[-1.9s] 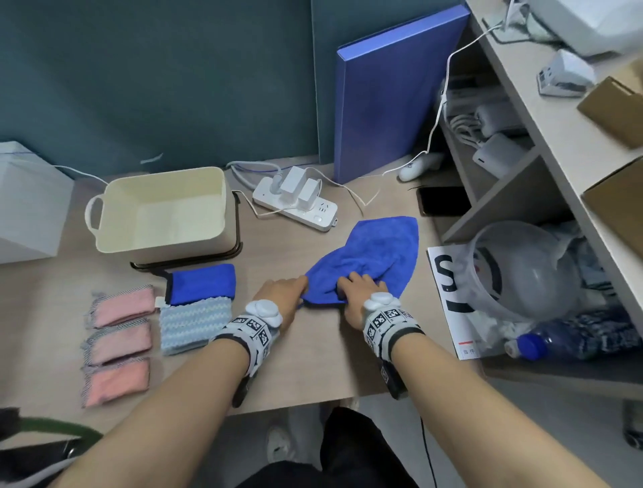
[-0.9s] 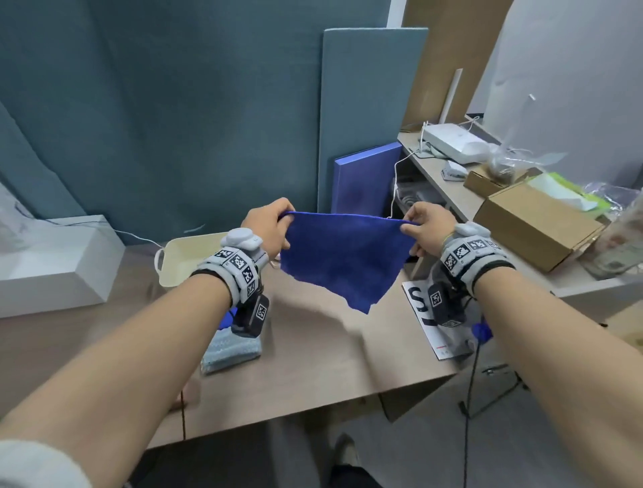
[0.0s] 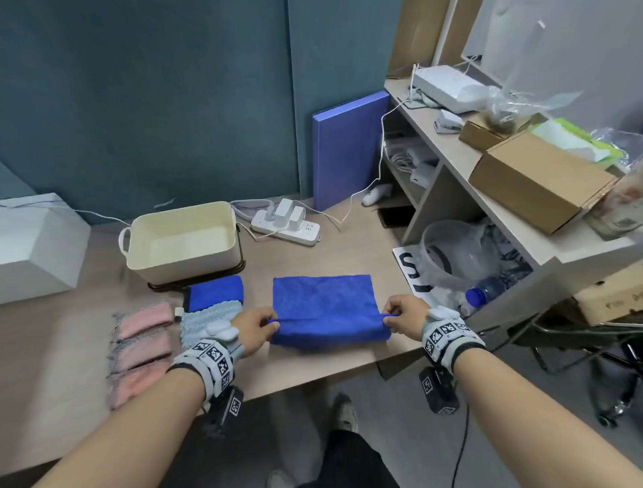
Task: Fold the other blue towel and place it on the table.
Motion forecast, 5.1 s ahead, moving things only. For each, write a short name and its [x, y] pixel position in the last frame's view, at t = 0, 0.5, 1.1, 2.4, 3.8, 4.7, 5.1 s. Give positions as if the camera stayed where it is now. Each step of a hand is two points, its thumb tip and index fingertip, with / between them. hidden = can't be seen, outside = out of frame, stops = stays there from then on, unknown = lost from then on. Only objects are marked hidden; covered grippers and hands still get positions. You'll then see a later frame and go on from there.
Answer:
plain blue towel: [328, 312] [323, 305] [322, 308] [324, 308] [314, 329] [290, 335] [288, 306]
left hand: [275, 326]/[272, 334] [276, 280]/[273, 274] [281, 332]/[285, 326] [271, 325]/[276, 318] [334, 328]/[329, 328] [268, 338]/[248, 338] [271, 318]/[270, 308]
right hand: [389, 324]/[389, 323] [370, 280]/[370, 272] [366, 323]/[372, 311] [379, 318]/[374, 316] [344, 317]/[356, 318] [310, 338]/[309, 329] [309, 304]/[300, 297]

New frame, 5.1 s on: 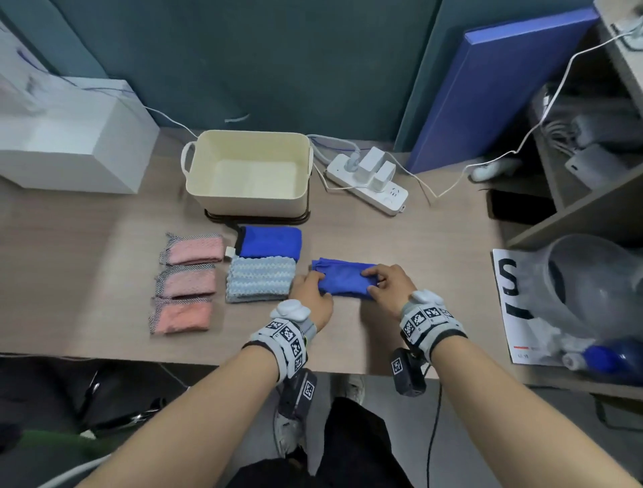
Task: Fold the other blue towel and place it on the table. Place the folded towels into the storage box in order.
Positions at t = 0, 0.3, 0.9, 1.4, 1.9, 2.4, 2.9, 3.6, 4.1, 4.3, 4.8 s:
plain blue towel: [344, 278] [335, 246] [323, 244] [328, 245] stops
pink towel with gray trim: [194, 250] [194, 250] [194, 250] [194, 248] [199, 253] [182, 266] [189, 282] [164, 276] [179, 313] [179, 315] [174, 310]
pink towel with gray trim: [188, 282] [188, 282] [188, 282] [188, 282] [188, 282] [188, 282] [186, 291] [160, 287] [177, 321] [178, 323] [168, 316]
pink towel with gray trim: [182, 316] [182, 316] [182, 316] [182, 316] [182, 316] [182, 316] [182, 316] [182, 316] [182, 316] [179, 330] [166, 321]
left hand: [325, 294]/[326, 280] [322, 262]/[321, 236] [266, 260]/[269, 250] [178, 249]/[161, 232] [188, 258]/[179, 246] [166, 267]/[158, 253] [173, 286]/[175, 264] [159, 283]/[157, 267] [165, 315]/[160, 302] [164, 318]/[161, 301] [171, 323]/[180, 286]
right hand: [371, 288]/[362, 276] [357, 253]/[349, 241] [313, 242]/[310, 235] [213, 244]/[209, 235] [214, 252]/[208, 241] [197, 266]/[200, 249] [202, 283]/[209, 265] [157, 288]/[173, 257] [194, 312]/[205, 294] [190, 315]/[212, 297] [182, 313]/[173, 275]

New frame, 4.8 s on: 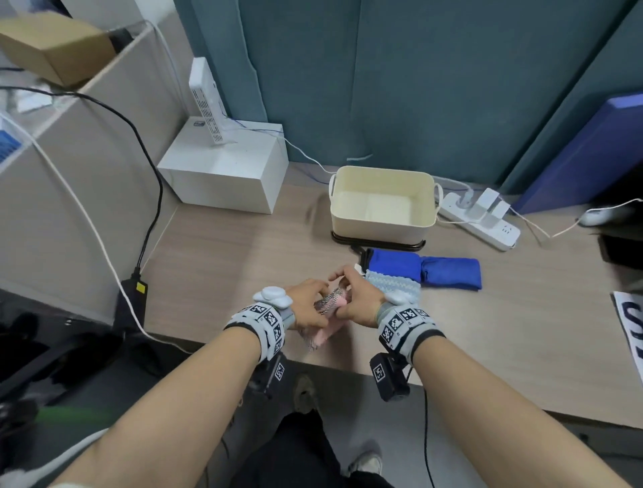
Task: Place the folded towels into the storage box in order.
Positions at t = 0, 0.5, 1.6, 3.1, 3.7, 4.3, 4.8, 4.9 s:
plain blue towel: [451, 273] [451, 273] [451, 273] [451, 273] [451, 273] [457, 284] [459, 227] [442, 217]
blue towel with black trim: [393, 265] [393, 265] [393, 265] [389, 265] [458, 263] [456, 269] [463, 218] [449, 203]
pink towel with gray trim: [329, 314] [372, 212] [408, 217] [411, 203] stops
pink towel with gray trim: [325, 318] [367, 216] [403, 220] [405, 218] [405, 218] [405, 218] hidden hidden
pink towel with gray trim: [323, 323] [363, 220] [399, 223] [403, 224] [403, 224] [403, 224] hidden hidden
left hand: [325, 325]/[327, 295] [369, 214]/[353, 204] [405, 222]/[389, 221] [370, 269]/[369, 259] [441, 258]/[432, 244] [433, 272]/[426, 255] [458, 225]/[448, 212] [444, 209]/[434, 201]
right hand: [337, 317]/[331, 283] [408, 216]/[414, 200] [429, 214]/[430, 180] [399, 271]/[403, 260] [465, 273]/[472, 261] [465, 283]/[469, 265] [474, 209]/[461, 190] [451, 194]/[450, 174]

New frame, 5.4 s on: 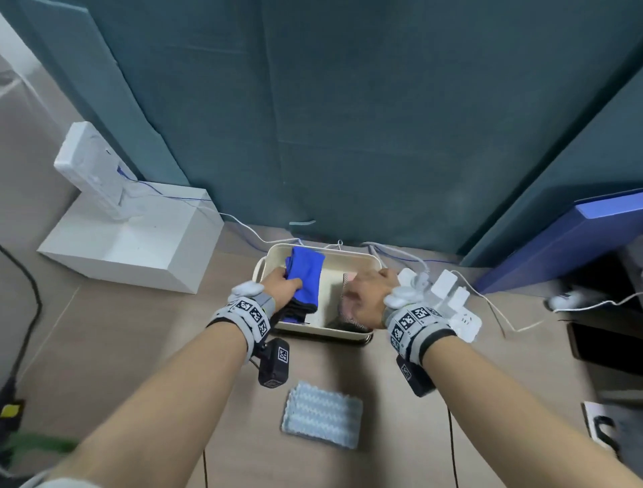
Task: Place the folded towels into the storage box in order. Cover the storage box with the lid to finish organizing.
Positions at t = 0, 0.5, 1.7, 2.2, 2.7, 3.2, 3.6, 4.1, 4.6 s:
plain blue towel: [299, 300] [320, 305] [322, 303] stops
blue towel with black trim: [302, 282] [324, 290] [328, 288] stops
pink towel with gray trim: hidden [347, 310] [354, 315] stops
light blue zigzag towel: [323, 415] [323, 415] [338, 431] [312, 358] [300, 286] [303, 290] [295, 287] [289, 293] [289, 294]
left hand: [299, 284]/[294, 283] [315, 293]/[299, 290] [339, 425]/[336, 386] [313, 344]/[306, 326] [291, 280]/[282, 254] [289, 288]/[297, 263] [287, 312]/[293, 290] [263, 268]/[258, 266] [257, 278]/[256, 280]
right hand: [351, 302]/[347, 298] [357, 306]/[345, 296] [344, 431]/[344, 404] [330, 332]/[331, 310] [334, 317]/[322, 300] [339, 315]/[325, 297] [338, 318]/[323, 299] [371, 282]/[384, 273] [391, 290]/[393, 289]

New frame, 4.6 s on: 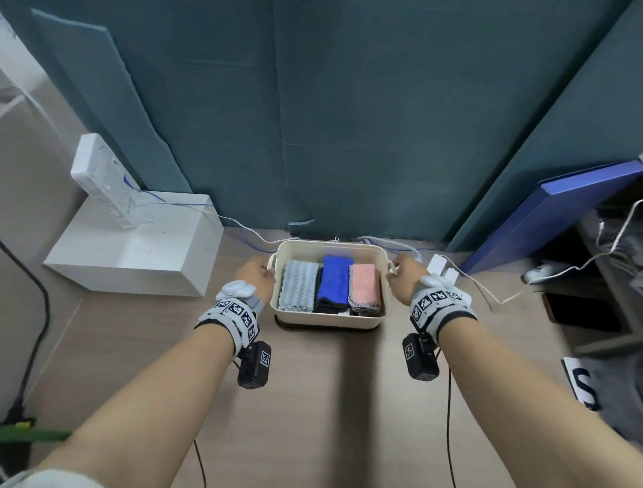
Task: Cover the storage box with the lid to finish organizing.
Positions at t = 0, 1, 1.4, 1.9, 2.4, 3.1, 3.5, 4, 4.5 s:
plain blue towel: [333, 294] [348, 432] [347, 422] [347, 422] [347, 422] [347, 422] hidden hidden hidden
blue towel with black trim: [335, 282] [351, 421] [349, 409] [349, 409] [349, 409] [349, 409] hidden hidden hidden
pink towel with gray trim: [365, 286] [389, 424] [386, 416] [386, 416] [386, 416] [386, 416] hidden hidden hidden
pink towel with gray trim: [364, 294] [388, 434] [386, 424] [386, 424] [386, 424] [386, 424] hidden hidden hidden
pink towel with gray trim: [364, 302] [389, 444] [387, 433] [387, 433] [387, 433] [387, 433] hidden hidden hidden
light blue zigzag towel: [298, 286] [306, 428] [304, 419] [304, 419] [304, 419] [304, 419] hidden hidden hidden
cream storage box: [330, 285] [347, 424] stops
dark brown box lid: [327, 327] [327, 327] [327, 327] [326, 297] [329, 298] [341, 327] [349, 408] [347, 419] [345, 413]
left hand: [268, 273]/[267, 276] [273, 431]/[274, 432] [258, 361]/[253, 366] [283, 277]/[274, 288] [277, 273]/[273, 296] [274, 341]/[272, 339] [280, 431]/[277, 428] [276, 448]/[263, 440] [270, 441]/[266, 433]
right hand: [392, 272]/[393, 272] [419, 415]/[422, 407] [407, 340]/[416, 333] [364, 292]/[376, 291] [369, 289]/[372, 294] [405, 332]/[409, 322] [417, 415]/[421, 396] [414, 424]/[426, 401] [420, 422]/[427, 410]

